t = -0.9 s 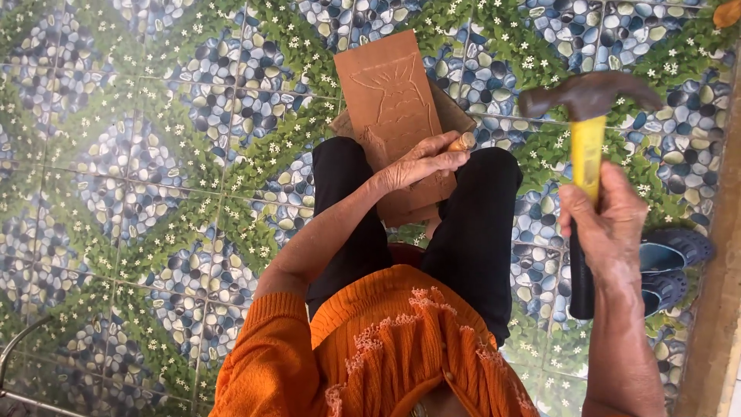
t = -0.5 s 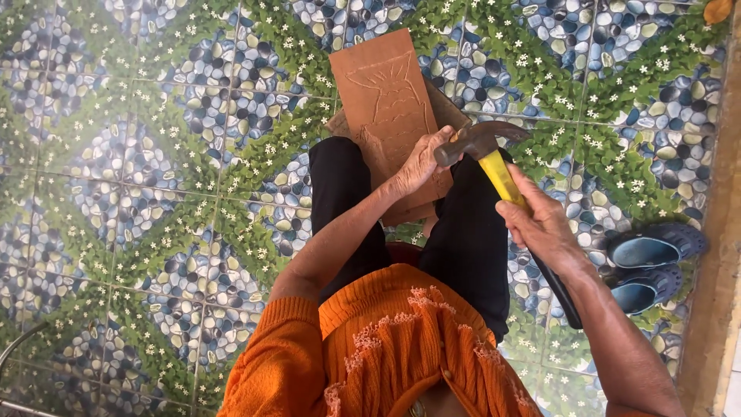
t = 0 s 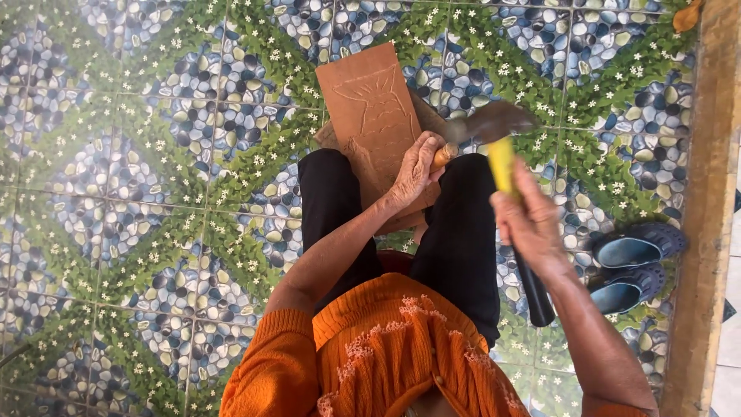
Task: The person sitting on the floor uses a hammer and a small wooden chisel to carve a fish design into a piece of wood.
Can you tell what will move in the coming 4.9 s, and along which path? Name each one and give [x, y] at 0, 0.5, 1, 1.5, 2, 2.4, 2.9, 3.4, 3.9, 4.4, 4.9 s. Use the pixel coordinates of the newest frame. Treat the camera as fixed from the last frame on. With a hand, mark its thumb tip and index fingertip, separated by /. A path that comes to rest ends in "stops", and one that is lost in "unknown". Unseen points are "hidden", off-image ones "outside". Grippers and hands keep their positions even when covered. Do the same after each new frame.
claw hammer with yellow and black handle: [505, 180] [516, 177] [586, 150] [561, 158] [513, 177] [493, 201] [608, 167] [552, 164] [600, 159] [524, 178] [479, 203]
left hand: [433, 139]/[447, 152] [443, 140]/[452, 176] [440, 135]/[447, 166] [434, 132]/[446, 168] [435, 135]/[447, 168] [446, 139]/[446, 175] [442, 136]/[444, 170] [439, 131]/[443, 167] [439, 138]/[442, 168] [433, 140]/[445, 163] [437, 137]/[439, 167]
right hand: [504, 192]/[512, 153] [510, 187]/[519, 151] [567, 169]/[593, 123] [557, 166]/[573, 123] [509, 184]/[518, 150] [493, 204]/[502, 172] [576, 179]/[614, 147] [541, 177]/[558, 135] [584, 180]/[612, 136] [517, 195]/[532, 151] [481, 210]/[491, 179]

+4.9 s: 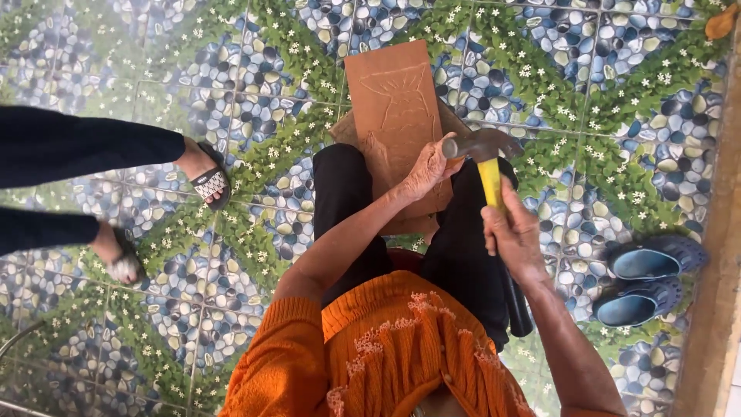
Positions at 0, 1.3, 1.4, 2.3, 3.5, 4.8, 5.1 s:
claw hammer with yellow and black handle: [493, 199] [498, 199] [526, 193] [552, 184] [555, 186] [520, 199] [543, 194]
left hand: [454, 130]/[454, 161] [453, 144]/[465, 158] [454, 138]/[462, 163] [458, 132]/[462, 169] stops
right hand: [495, 206]/[506, 175] [498, 210]/[511, 168] [527, 203]/[535, 163] [553, 194]/[560, 155] [553, 195]/[559, 156] [524, 202]/[528, 167] [548, 200]/[557, 165]

